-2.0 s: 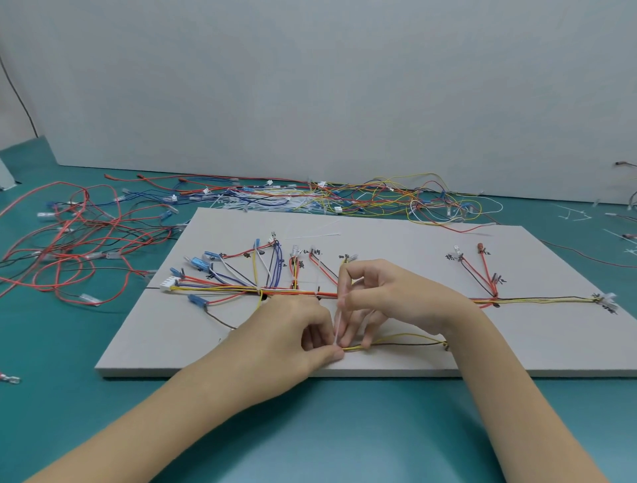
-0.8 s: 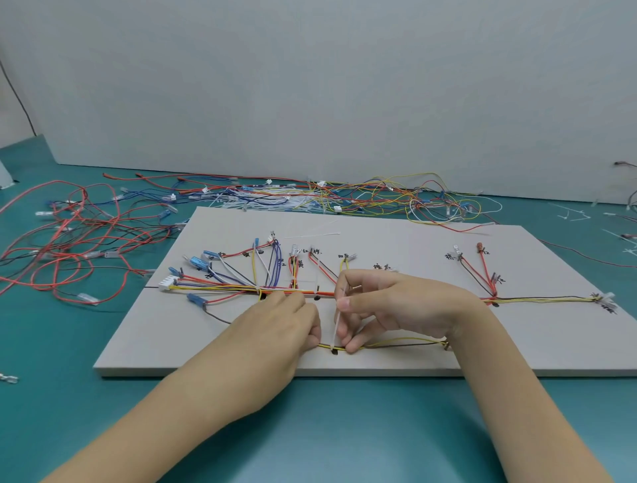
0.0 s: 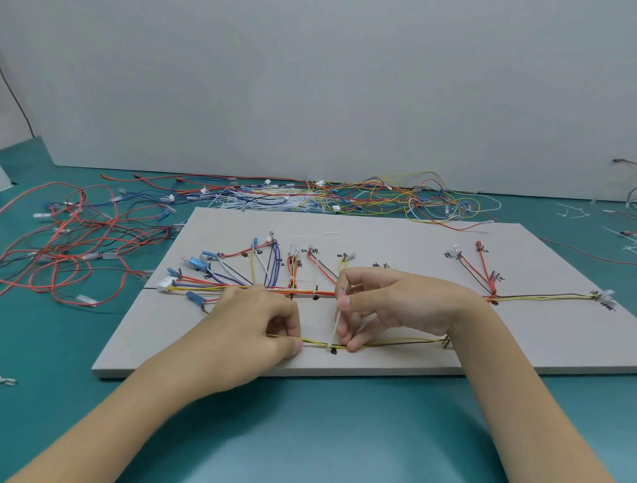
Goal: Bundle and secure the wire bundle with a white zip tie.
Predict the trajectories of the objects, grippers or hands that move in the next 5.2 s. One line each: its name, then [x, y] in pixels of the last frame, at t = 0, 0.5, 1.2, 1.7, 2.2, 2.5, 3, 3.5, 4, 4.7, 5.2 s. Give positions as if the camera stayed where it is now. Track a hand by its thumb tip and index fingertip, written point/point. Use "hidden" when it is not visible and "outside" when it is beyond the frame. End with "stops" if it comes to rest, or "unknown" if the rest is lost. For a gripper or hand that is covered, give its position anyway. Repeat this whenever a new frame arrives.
white zip tie: [335, 329] [337, 329] [339, 326] [341, 324] [334, 328] [339, 345] [343, 348] [336, 332] stops
white zip tie: [317, 233] [317, 233] [317, 233] [317, 233] [317, 233] [317, 233] [319, 234] [330, 229] [351, 254] [355, 240] [356, 256]
left hand: [304, 342]/[292, 343] [311, 334]/[309, 331] [339, 341]/[343, 339] [336, 345]/[338, 347] [335, 347]/[333, 350] [363, 366]/[342, 367] [338, 310]/[347, 360] [326, 294]/[339, 315] [337, 244]/[342, 248] [353, 238]/[355, 247] [342, 269]/[351, 274]
right hand: [338, 305]/[344, 310] [342, 306]/[347, 311] [341, 303]/[345, 308] [343, 299]/[350, 301] [333, 304]/[334, 311] [345, 249]/[334, 242] [338, 230]/[337, 224] [349, 227]/[346, 229] [362, 258]/[364, 260] [361, 228]/[356, 228] [366, 244]/[367, 247]

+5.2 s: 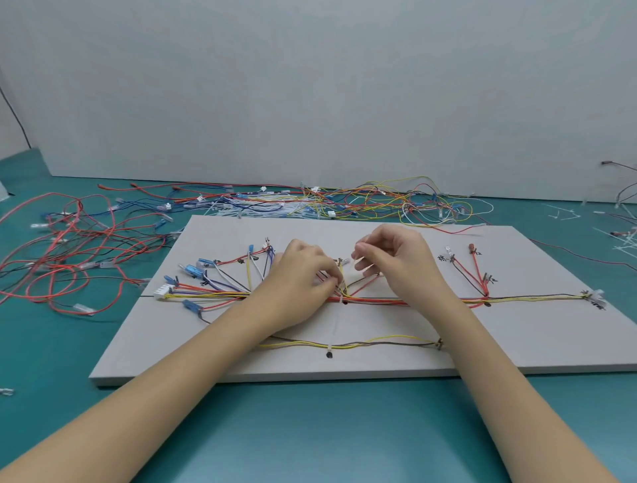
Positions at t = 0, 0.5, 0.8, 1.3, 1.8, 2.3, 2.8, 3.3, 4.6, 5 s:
white zip tie: [350, 261] [353, 254] [355, 255] [349, 263] [352, 257] [347, 263] [334, 258] [324, 270] [332, 265] [330, 274]
left hand: [338, 274]/[347, 278] [330, 280]/[342, 277] [330, 283]/[338, 285] [328, 285]/[347, 280] [324, 282]/[346, 283] [305, 285]/[345, 286] [306, 284]/[342, 285] [304, 287]/[327, 279] [314, 288]/[343, 288] [322, 290]/[342, 295]
right hand: [360, 248]/[361, 251] [351, 258]/[350, 255] [351, 280]/[345, 273] [350, 277]/[349, 272] [348, 274]/[347, 270] [350, 276]/[345, 276] [344, 275]/[333, 268] [336, 275]/[326, 276] [333, 282]/[337, 283] [333, 272]/[341, 283]

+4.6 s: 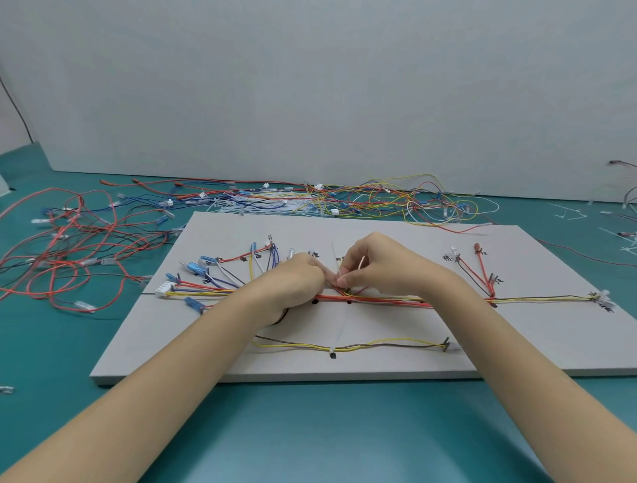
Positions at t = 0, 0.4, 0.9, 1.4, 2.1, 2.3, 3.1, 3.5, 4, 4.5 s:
white zip tie: [336, 264] [334, 273] [339, 269] [346, 268] [337, 263] [338, 263] [337, 265] [347, 277] [347, 282] [351, 283]
left hand: [317, 287]/[347, 287] [326, 289]/[346, 295] [338, 266]/[340, 285] [346, 254]/[347, 265] [346, 262]/[346, 271] [345, 264]/[346, 271] [345, 267]/[345, 274] [345, 265]/[347, 275] [342, 267]/[343, 278] [348, 265]/[347, 276]
right hand: [337, 281]/[341, 283] [336, 271]/[344, 282] [339, 272]/[348, 280] [341, 281]/[349, 289] [368, 290]/[371, 295] [367, 289]/[368, 293] [355, 294]/[368, 302] [363, 291]/[363, 290] [370, 315]/[379, 316] [358, 274]/[362, 282]

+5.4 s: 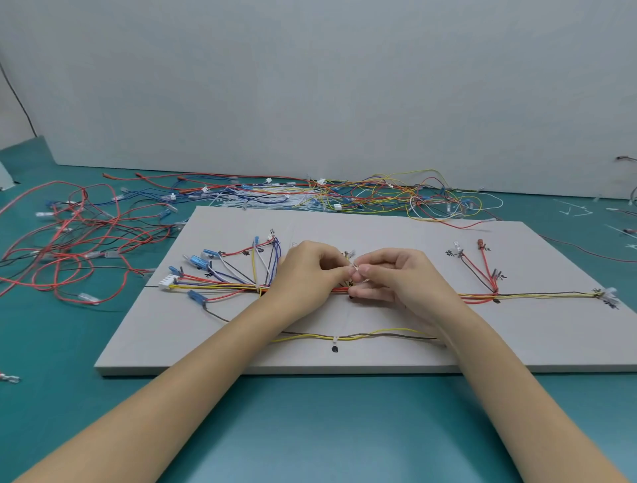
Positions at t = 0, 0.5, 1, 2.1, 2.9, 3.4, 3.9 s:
right hand: [360, 270]/[353, 268] [365, 274]/[357, 262] [372, 294]/[369, 289] [357, 273]/[356, 269] stops

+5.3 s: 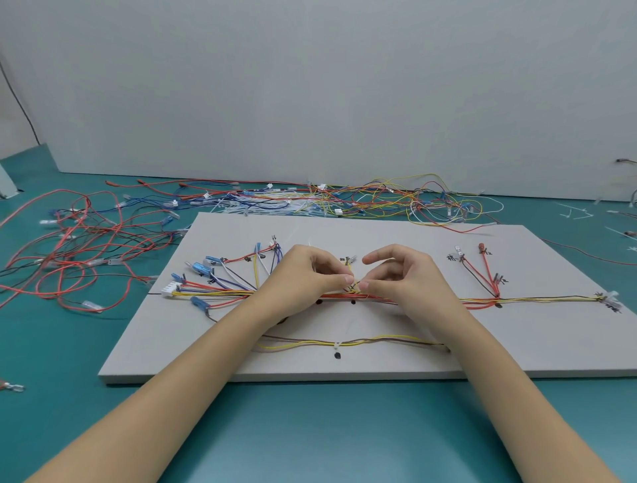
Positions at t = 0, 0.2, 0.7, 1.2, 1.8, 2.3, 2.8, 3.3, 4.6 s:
left hand: [353, 277]/[354, 279] [353, 279]/[354, 282] [350, 280]/[351, 281] [341, 273]/[346, 279] [366, 269]/[352, 279] [359, 266]/[356, 277] [356, 270]/[356, 281] [353, 264]/[351, 274] [347, 239]/[350, 233]
right hand: [358, 285]/[362, 265] [356, 286]/[362, 264] [347, 282]/[350, 283] [357, 287]/[360, 291] [359, 286]/[355, 288] [358, 288]/[355, 291] stops

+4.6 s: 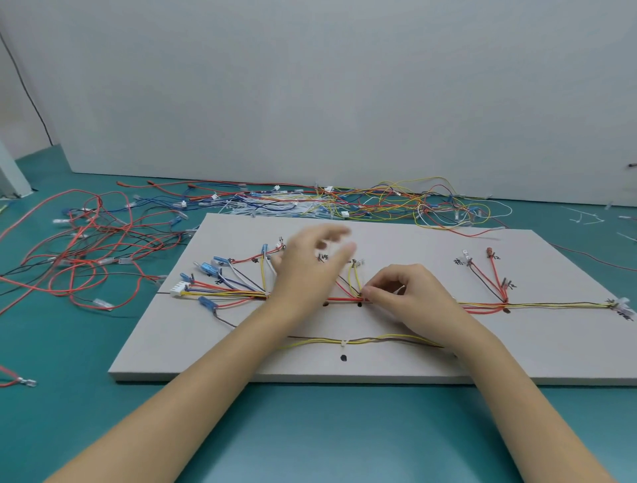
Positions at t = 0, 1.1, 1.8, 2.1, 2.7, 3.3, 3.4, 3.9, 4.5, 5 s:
white zip tie: hidden hidden [348, 176] [375, 242] [443, 248] [442, 271] [418, 274] [398, 270] [389, 274] [360, 268]
white zip tie: hidden hidden hidden hidden [272, 228] [283, 262] [290, 266] [301, 266] [291, 268] [266, 262]
white board with wire harness: [373, 297] [373, 297] [373, 297] [373, 297] [373, 297] [373, 297] [373, 297] [373, 296] [359, 305] [331, 294]
left hand: [354, 241]/[357, 236] [287, 243]/[285, 240] [325, 193]/[327, 206] [371, 244]/[366, 251] [274, 218]/[285, 220] [312, 260]/[303, 251] [311, 261]/[309, 257] [304, 251]/[304, 254] [289, 258]/[288, 262] [269, 249]/[266, 251]
right hand: [364, 289]/[362, 296] [377, 282]/[366, 280] [386, 242]/[381, 231] [380, 246]/[374, 243] [427, 252]/[415, 255] [425, 276]/[427, 281] [411, 269]/[416, 276] [395, 265]/[396, 271] [384, 269]/[387, 275] [357, 259]/[361, 263]

